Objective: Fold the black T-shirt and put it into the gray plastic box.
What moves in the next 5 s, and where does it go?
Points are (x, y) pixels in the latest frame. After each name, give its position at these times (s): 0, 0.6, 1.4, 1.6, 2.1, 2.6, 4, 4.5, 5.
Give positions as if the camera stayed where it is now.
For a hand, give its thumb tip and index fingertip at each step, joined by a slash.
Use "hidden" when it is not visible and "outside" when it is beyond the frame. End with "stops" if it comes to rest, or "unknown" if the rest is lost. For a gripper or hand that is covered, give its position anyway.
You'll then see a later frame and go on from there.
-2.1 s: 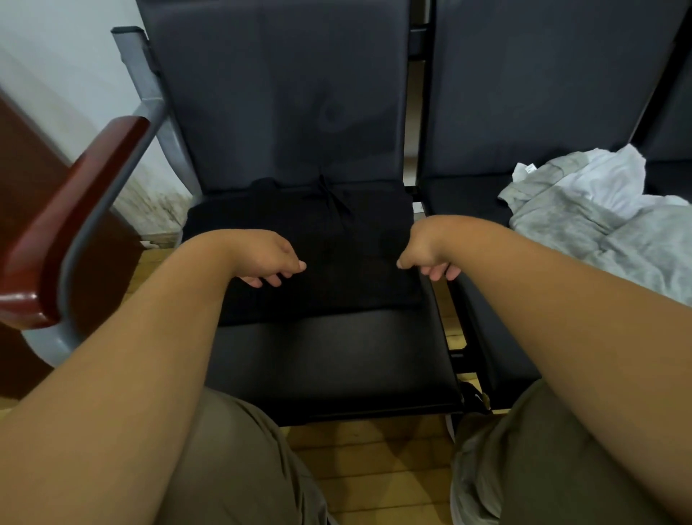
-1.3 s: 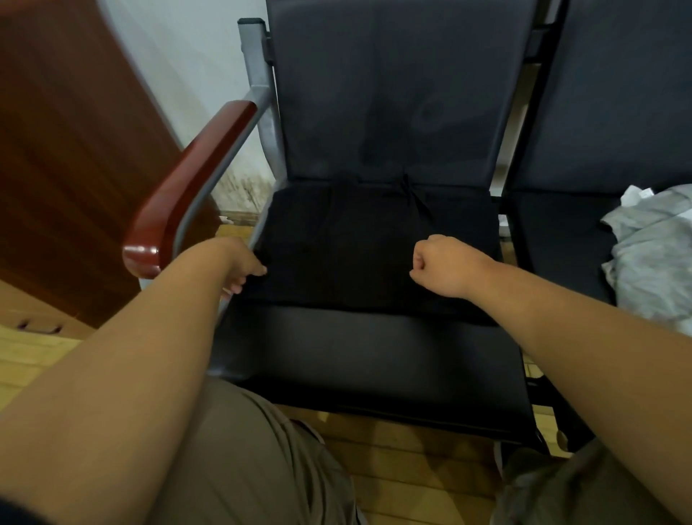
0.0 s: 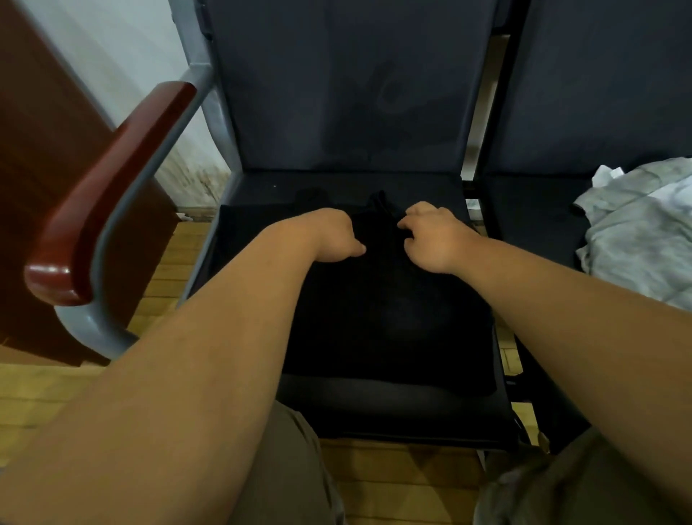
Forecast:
black T-shirt: (357, 294) (356, 291) (357, 293) (358, 293) (353, 293) (321, 292) (335, 288) (391, 279) (391, 279)
left hand: (367, 246)/(352, 243) (364, 253)/(349, 252) (366, 257)/(348, 257) (365, 256)/(349, 255) (319, 248)/(309, 252) (213, 315)/(198, 295) (265, 311)/(267, 297) (339, 312)/(348, 319) (440, 327)/(450, 326)
right hand: (409, 240)/(400, 221) (399, 223)/(400, 190) (404, 221)/(393, 196) (419, 218)/(405, 188) (409, 213)/(401, 208) (302, 254)/(291, 260) (276, 184)/(277, 196) (381, 205)/(367, 215) (498, 220)/(493, 228)

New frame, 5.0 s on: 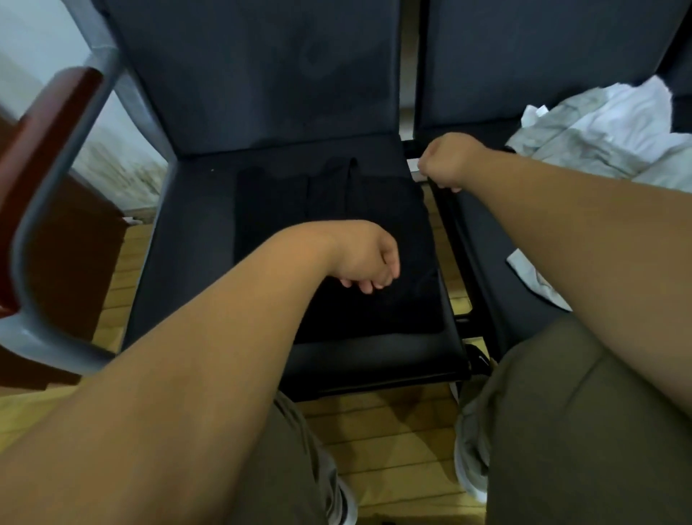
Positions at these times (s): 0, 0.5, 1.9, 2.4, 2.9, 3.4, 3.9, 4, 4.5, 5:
black T-shirt: (337, 233) (339, 233) (274, 263) (281, 254) (281, 264) (288, 249) (299, 301) (298, 300) (307, 281) (309, 284)
left hand: (385, 278)/(396, 276) (419, 301)/(450, 295) (246, 324)/(224, 319) (271, 352)/(279, 291) (265, 278)/(268, 271) (259, 268)/(264, 243) (251, 306)/(259, 307) (247, 296)/(256, 295) (266, 252)/(268, 248) (282, 275)/(265, 257)
right hand: (433, 171)/(431, 180) (417, 195)/(422, 189) (282, 194)/(250, 191) (330, 269)/(325, 274) (297, 321)/(289, 242) (305, 232)/(292, 223) (320, 284)/(309, 287) (317, 272)/(306, 275) (313, 237)/(313, 231) (319, 258)/(325, 230)

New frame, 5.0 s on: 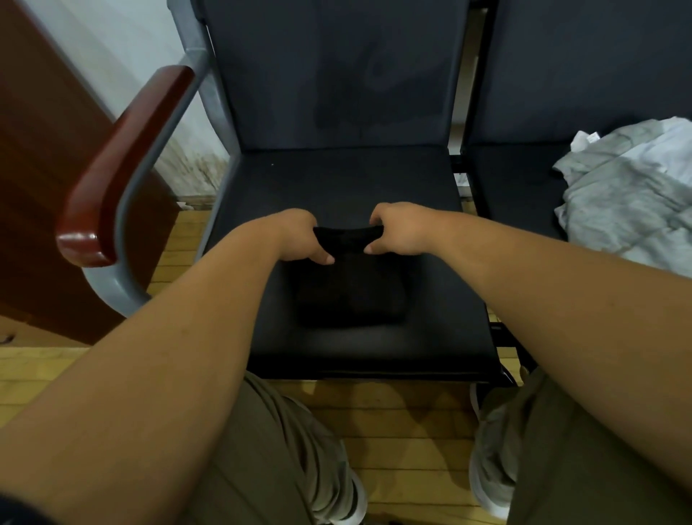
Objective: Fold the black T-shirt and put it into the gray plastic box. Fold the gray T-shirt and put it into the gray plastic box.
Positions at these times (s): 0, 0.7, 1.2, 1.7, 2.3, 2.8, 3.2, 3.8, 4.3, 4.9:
black T-shirt: (350, 276) (336, 272) (115, 331) (45, 509) outside outside outside hidden hidden hidden
left hand: (331, 263)/(316, 245) (297, 264)/(308, 228) (21, 379)/(1, 335) outside outside outside (42, 470)/(51, 460) (449, 230)/(457, 236) (553, 247)/(555, 253) (573, 326)/(597, 294)
right hand: (367, 252)/(372, 227) (372, 256)/(363, 222) (129, 299)/(135, 283) (21, 480)/(34, 464) (59, 505)/(78, 493) (72, 489)/(100, 485) (60, 424)/(85, 441) (504, 175)/(492, 203) (635, 225)/(631, 235) outside

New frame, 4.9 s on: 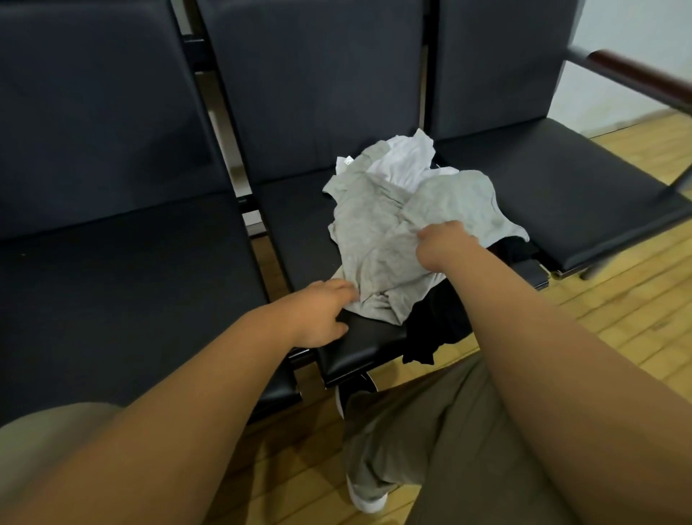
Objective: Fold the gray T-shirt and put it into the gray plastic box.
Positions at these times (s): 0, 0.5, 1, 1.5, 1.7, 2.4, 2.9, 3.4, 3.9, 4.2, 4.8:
gray T-shirt: (441, 217) (440, 217) (365, 255) (322, 235) (304, 233) (119, 304) (107, 370) (95, 365) (110, 314) (110, 296) (85, 354)
left hand: (345, 326)/(360, 292) (346, 315)/(351, 285) (365, 283)/(356, 239) (295, 211)/(304, 209) (280, 199)/(285, 195) (63, 218)/(88, 242) (122, 303)/(124, 218) (57, 200)/(91, 241) (86, 293)/(80, 273) (27, 293)/(18, 275) (59, 306)/(61, 275)
right hand: (434, 246)/(426, 245) (451, 228)/(445, 237) (351, 228)/(338, 223) (335, 259)/(315, 189) (320, 231)/(308, 203) (186, 192)/(169, 188) (138, 243)/(119, 245) (77, 216)/(99, 252) (112, 190)/(116, 210) (234, 140)/(220, 156) (96, 312)/(81, 297)

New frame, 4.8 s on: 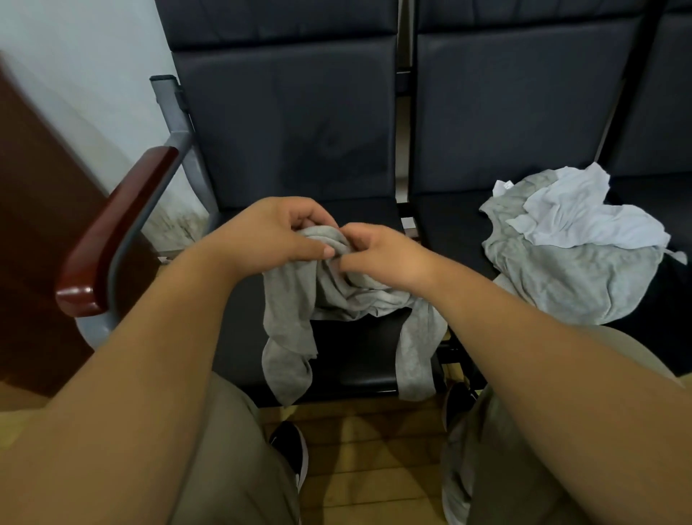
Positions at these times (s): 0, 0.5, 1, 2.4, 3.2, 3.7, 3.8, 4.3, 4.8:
gray T-shirt: (348, 290) (342, 265) (356, 272) (374, 282) (388, 363) (374, 411) (360, 410) (324, 342) (315, 293)
left hand: (334, 254)/(338, 233) (282, 207)/(280, 180) (339, 227)/(337, 197) (318, 215)/(317, 236) (361, 331)/(357, 337) (322, 352)/(320, 363) (310, 327)/(307, 343) (153, 214)/(131, 206) (174, 167)/(164, 176)
right hand: (337, 266)/(329, 253) (383, 251)/(392, 261) (348, 212)/(345, 219) (416, 236)/(414, 234) (403, 328)/(401, 332) (424, 313)/(411, 309) (439, 285)/(425, 281) (497, 143)/(481, 154) (433, 147)/(423, 155)

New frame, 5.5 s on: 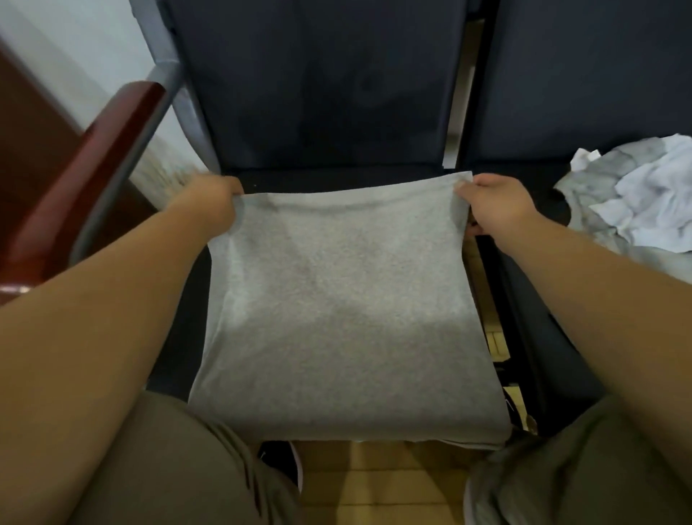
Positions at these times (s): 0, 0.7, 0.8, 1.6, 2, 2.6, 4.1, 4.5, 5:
gray T-shirt: (348, 314) (345, 323) (347, 322) (342, 311) (340, 310) (337, 302) (338, 347) (338, 347) (335, 326)
left hand: (220, 205)/(234, 195) (266, 266)/(245, 228) (266, 263)/(246, 225) (259, 238)/(232, 205) (280, 271)/(272, 226) (279, 255)/(267, 211) (270, 459)/(268, 439) (277, 480)/(275, 478) (280, 472)/(275, 478)
right hand: (460, 181)/(459, 187) (379, 260)/(390, 225) (377, 258)/(389, 222) (366, 237)/(382, 203) (350, 258)/(369, 216) (348, 243)/(369, 204) (430, 419)/(428, 365) (414, 501)/(416, 499) (407, 484)/(408, 441)

